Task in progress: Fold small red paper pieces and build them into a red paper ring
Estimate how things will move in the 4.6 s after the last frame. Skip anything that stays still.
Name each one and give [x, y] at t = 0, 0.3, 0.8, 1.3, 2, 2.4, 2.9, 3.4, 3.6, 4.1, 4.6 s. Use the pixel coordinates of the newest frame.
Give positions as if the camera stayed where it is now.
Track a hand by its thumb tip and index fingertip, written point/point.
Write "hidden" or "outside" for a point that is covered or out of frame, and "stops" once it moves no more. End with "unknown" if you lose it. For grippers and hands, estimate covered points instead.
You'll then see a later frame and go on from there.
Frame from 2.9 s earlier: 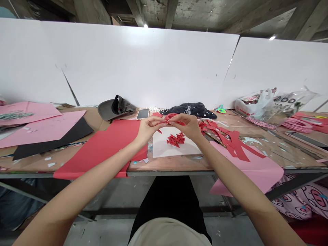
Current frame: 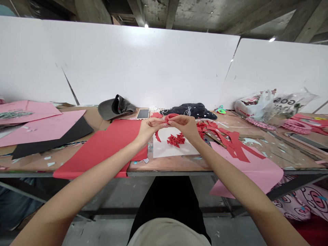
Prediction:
right hand: [169, 123]/[169, 122] [176, 121]/[175, 123] [180, 130]/[181, 130] [173, 123]/[173, 120] [173, 122]/[171, 120] [173, 123]/[171, 120] [173, 123]/[170, 122] [170, 124]/[171, 122] [169, 125]/[170, 123] [184, 137]/[184, 135] [175, 121]/[177, 119]

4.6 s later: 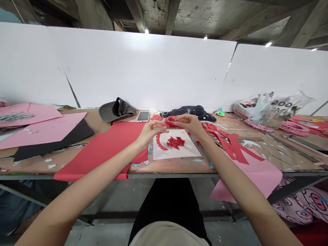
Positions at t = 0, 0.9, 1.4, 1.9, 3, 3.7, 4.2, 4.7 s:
curved chain of folded red paper: [158, 140] [165, 129] [165, 130] [164, 130] [155, 140] [157, 140] stops
right hand: [175, 124]/[176, 121] [172, 126]/[172, 122] [172, 126]/[171, 124] [173, 126]/[170, 126] [168, 131]/[170, 127] [171, 139]/[172, 140] [172, 126]/[173, 123] [173, 123]/[172, 122]

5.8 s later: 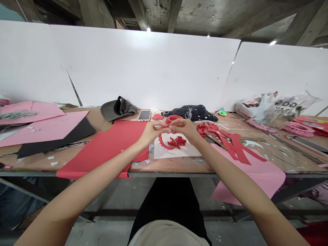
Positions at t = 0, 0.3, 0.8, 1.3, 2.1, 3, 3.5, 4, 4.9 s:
curved chain of folded red paper: [160, 139] [161, 139] [162, 139] [161, 140] [161, 140] [163, 133] [164, 134] [161, 137] [159, 141]
right hand: [170, 128]/[170, 126] [171, 127]/[171, 125] [171, 127]/[172, 127] [172, 126]/[171, 130] [170, 126]/[172, 125] [174, 123]/[174, 121] [174, 125]/[172, 125] [175, 126]/[172, 127] [170, 126]/[170, 124]

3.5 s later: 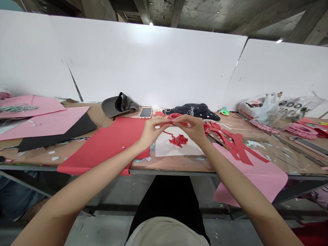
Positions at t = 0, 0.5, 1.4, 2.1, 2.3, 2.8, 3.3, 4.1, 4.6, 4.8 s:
curved chain of folded red paper: [166, 132] [163, 135] [160, 138] [161, 136] [161, 135] [161, 135] [162, 132] [165, 130] stops
left hand: [172, 125]/[174, 121] [172, 125]/[173, 121] [173, 127]/[172, 124] [170, 122]/[169, 117] [169, 122]/[168, 117] [170, 122]/[168, 118] [171, 123]/[170, 120] stops
right hand: [176, 123]/[174, 123] [177, 123]/[174, 125] [172, 124]/[172, 122] [172, 134]/[173, 137] [177, 136]/[169, 135] [171, 137]/[170, 137] [175, 122]/[174, 120] stops

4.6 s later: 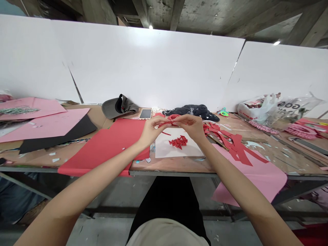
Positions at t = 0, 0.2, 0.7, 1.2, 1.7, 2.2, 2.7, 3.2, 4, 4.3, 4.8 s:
curved chain of folded red paper: [165, 132] [164, 132] [163, 135] [163, 133] [162, 135] [160, 138] [160, 138] [159, 138] [163, 137] [163, 138] [160, 144]
small folded red paper piece: hidden hidden hidden hidden hidden hidden hidden [182, 135] [174, 121] [172, 124] [169, 125]
right hand: [175, 123]/[174, 121] [175, 123]/[174, 120] [175, 123]/[174, 121] [175, 123]/[174, 122] [174, 124]/[174, 123] [173, 124]/[172, 122] [175, 121]/[174, 121] [182, 132]/[182, 134] [177, 121]/[176, 120] [174, 125]/[174, 124] [171, 127]/[172, 125]

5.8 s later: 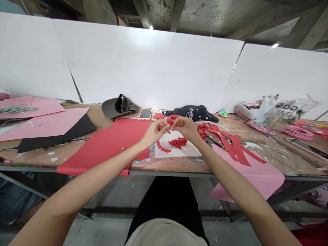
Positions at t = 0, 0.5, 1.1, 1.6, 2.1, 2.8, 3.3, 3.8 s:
curved chain of folded red paper: [159, 145] [164, 135] [164, 134] [165, 133] [165, 132] [166, 130] [164, 133] [161, 139]
left hand: [172, 126]/[171, 129] [168, 124]/[172, 123] stops
right hand: [170, 127]/[174, 126] [174, 125]/[173, 121] [175, 122]/[175, 120] [176, 124]/[173, 122] [175, 124]/[173, 122] [174, 125]/[174, 123] stops

